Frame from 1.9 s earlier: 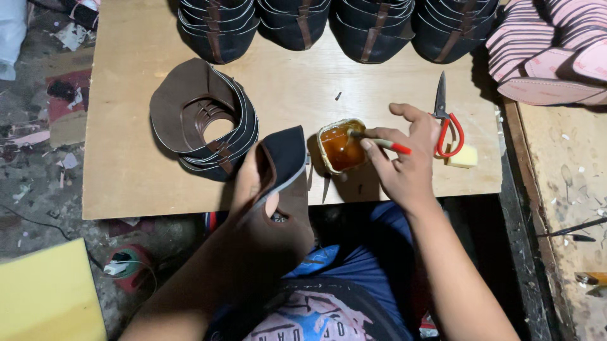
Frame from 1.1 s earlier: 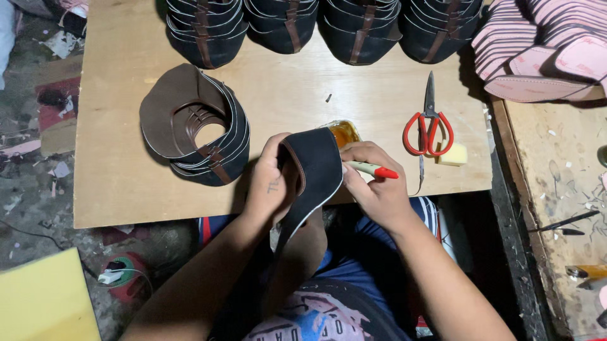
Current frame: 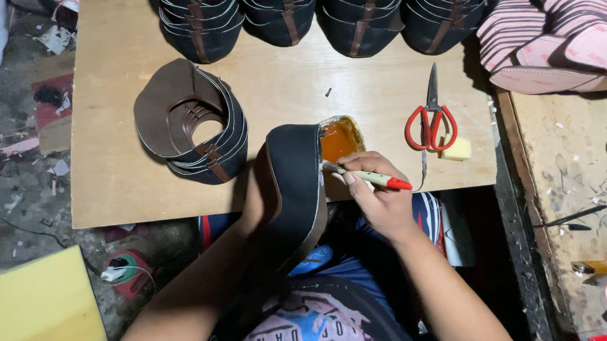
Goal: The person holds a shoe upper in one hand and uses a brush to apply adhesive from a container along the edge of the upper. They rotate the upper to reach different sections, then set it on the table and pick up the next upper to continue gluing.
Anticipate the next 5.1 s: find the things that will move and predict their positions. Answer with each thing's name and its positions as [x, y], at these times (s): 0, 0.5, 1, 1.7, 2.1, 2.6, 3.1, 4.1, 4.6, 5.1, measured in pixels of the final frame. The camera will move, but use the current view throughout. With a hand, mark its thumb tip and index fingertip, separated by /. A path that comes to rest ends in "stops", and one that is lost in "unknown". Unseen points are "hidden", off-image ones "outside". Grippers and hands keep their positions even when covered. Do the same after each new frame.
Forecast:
glue brush with red-tipped handle: [368, 176] [375, 187] [378, 176] [371, 201] [369, 200] [353, 142] [387, 167] [387, 176] [387, 177] [349, 140]
black shoe upper with brown lining: [286, 204] [294, 232] [284, 215] [277, 215] [271, 212] [258, 194] [272, 190] [262, 192] [248, 189] [257, 217]
left hand: [302, 168]/[301, 152] [316, 224]/[319, 201] [303, 205]/[299, 185] [301, 200]/[299, 169] [299, 205]/[304, 190] [285, 192]/[279, 191] [299, 173]/[310, 163] [303, 188]/[313, 180] [298, 178]/[309, 171] [268, 170]/[271, 153]
right hand: [349, 182]/[349, 174] [358, 193]/[358, 184] [365, 182]/[364, 170] [352, 204]/[352, 199] [350, 203]/[348, 195] [343, 145]/[348, 134] [372, 169]/[369, 161] [373, 179]/[373, 172] [371, 178]/[369, 172] [337, 146]/[344, 136]

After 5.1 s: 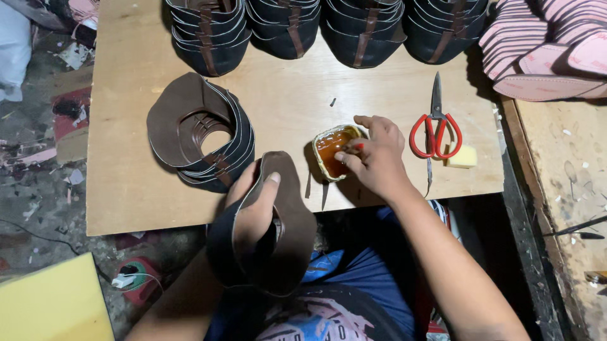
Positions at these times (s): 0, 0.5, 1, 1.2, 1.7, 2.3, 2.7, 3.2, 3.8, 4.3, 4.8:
glue brush with red-tipped handle: [354, 149] [394, 169] [395, 167] [376, 174] [390, 168] [387, 169] [387, 160] [373, 156] [406, 166] [397, 179] [392, 179]
black shoe upper with brown lining: [264, 224] [271, 244] [274, 250] [282, 254] [282, 255] [271, 249] [273, 251] [266, 230] [277, 239] [292, 250] [290, 243]
left hand: [274, 179]/[277, 162] [294, 204]/[309, 214] [302, 230]/[313, 214] [306, 213]/[318, 193] [317, 208]/[324, 176] [296, 206]/[311, 184] [292, 204]/[295, 171] [281, 183]/[278, 154] [307, 233]/[311, 206] [324, 241]/[328, 220] [320, 220]/[321, 202]
right hand: [342, 154]/[349, 144] [378, 173]/[377, 164] [372, 171]/[374, 164] [362, 179]/[362, 172] [375, 174]/[377, 165] [372, 174]/[373, 167] [368, 164]/[367, 160] [359, 162]/[365, 151] [387, 167]/[388, 162] [381, 181]/[382, 177] [375, 185]/[377, 180]

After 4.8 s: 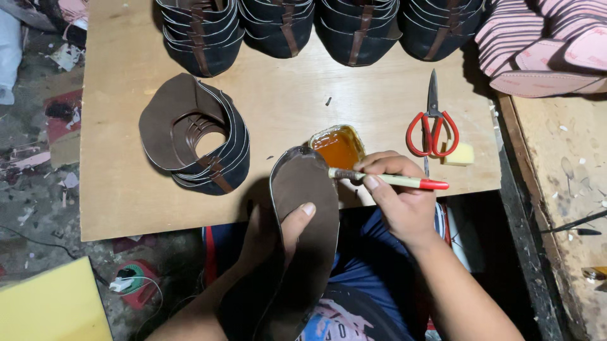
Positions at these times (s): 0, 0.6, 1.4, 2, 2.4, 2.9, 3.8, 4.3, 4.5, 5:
glue brush with red-tipped handle: [389, 179] [378, 158] [377, 185] [379, 192] [359, 144] [382, 172] [381, 179] [371, 209] stops
black shoe upper with brown lining: [287, 244] [292, 251] [290, 240] [288, 233] [287, 227] [293, 204] [290, 202] [276, 187] [278, 186] [269, 176]
left hand: [317, 221]/[318, 203] [326, 242]/[326, 228] [311, 223]/[309, 214] [306, 214]/[306, 211] [293, 216]/[295, 209] [310, 194]/[299, 217] [311, 192]/[305, 204] [295, 172]/[290, 190] [294, 167]/[289, 185] [286, 155]/[283, 181]
right hand: [372, 185]/[374, 180] [365, 162]/[365, 154] [359, 189]/[359, 180] [359, 191]/[360, 185] [346, 152]/[354, 140] [369, 177]/[367, 168] [360, 180]/[361, 174] [354, 208]/[353, 203] [353, 209]/[353, 203] [359, 206]/[357, 199]

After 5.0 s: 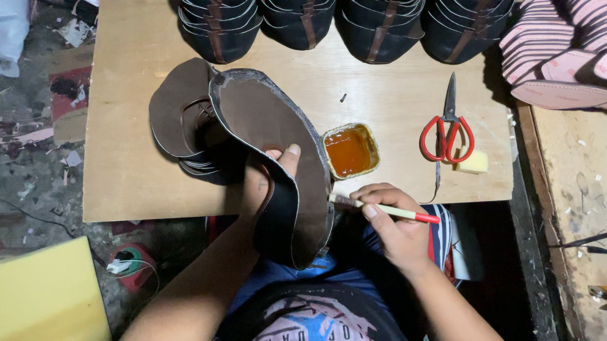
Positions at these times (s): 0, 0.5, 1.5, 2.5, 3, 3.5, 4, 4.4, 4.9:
glue brush with red-tipped handle: [384, 208] [372, 224] [390, 149] stops
black shoe upper with brown lining: [279, 170] [280, 170] [273, 175] outside outside hidden hidden hidden hidden
black shoe upper with brown lining: [190, 109] [190, 109] [190, 109] [190, 109] [190, 109] [190, 109] [202, 109] [189, 94] [228, 212]
left hand: [297, 149]/[292, 176] [298, 152]/[291, 163] [282, 148]/[288, 162] [218, 177]/[191, 167] unknown
right hand: [368, 207]/[366, 199] [350, 218]/[352, 211] [333, 248]/[336, 217] unknown

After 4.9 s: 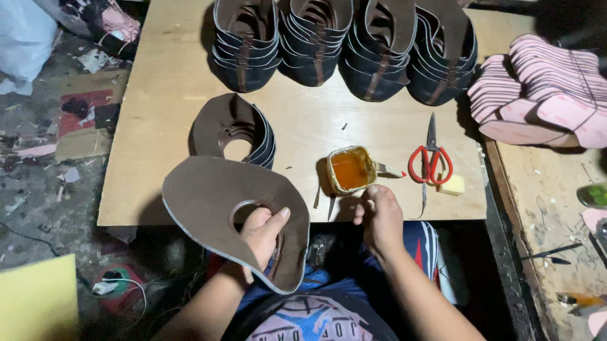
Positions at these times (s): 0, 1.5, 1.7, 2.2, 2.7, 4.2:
glue brush with red-tipped handle: [385, 170] [382, 207] [377, 206] [377, 214] [366, 234] [372, 243]
black shoe upper with brown lining: [239, 221] [297, 216] [311, 220] [316, 226] [309, 236] [306, 265]
left hand: [286, 212]/[290, 214] [314, 204]/[319, 194] [317, 204]/[322, 195] [318, 215]/[321, 206] [315, 216]/[316, 201] [314, 231]/[313, 218]
right hand: [372, 185]/[365, 188] [362, 209]/[363, 201] [358, 211]/[361, 203] [355, 212]/[359, 204] [343, 233]/[347, 227] [347, 241]/[348, 234]

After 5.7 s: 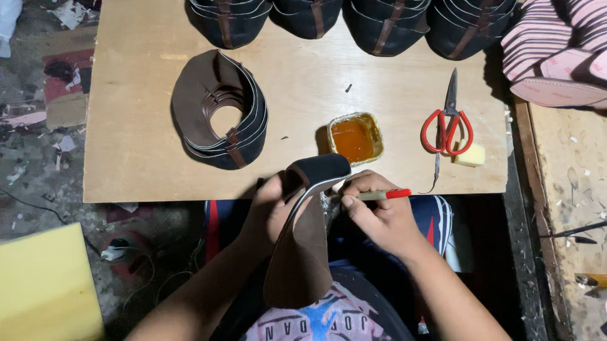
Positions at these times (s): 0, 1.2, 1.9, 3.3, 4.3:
glue brush with red-tipped handle: [372, 196] [374, 194] [372, 205] [383, 178] [386, 183]
black shoe upper with brown lining: [302, 231] [267, 238] [290, 234] [316, 209] [319, 224]
left hand: [308, 197]/[314, 180] [299, 185]/[308, 171] [282, 187]/[288, 158] [309, 167]/[313, 165] [315, 186]/[319, 176]
right hand: [348, 199]/[348, 192] [350, 203]/[351, 196] [346, 208]/[346, 204] [359, 182]/[359, 174] [363, 181]/[365, 172]

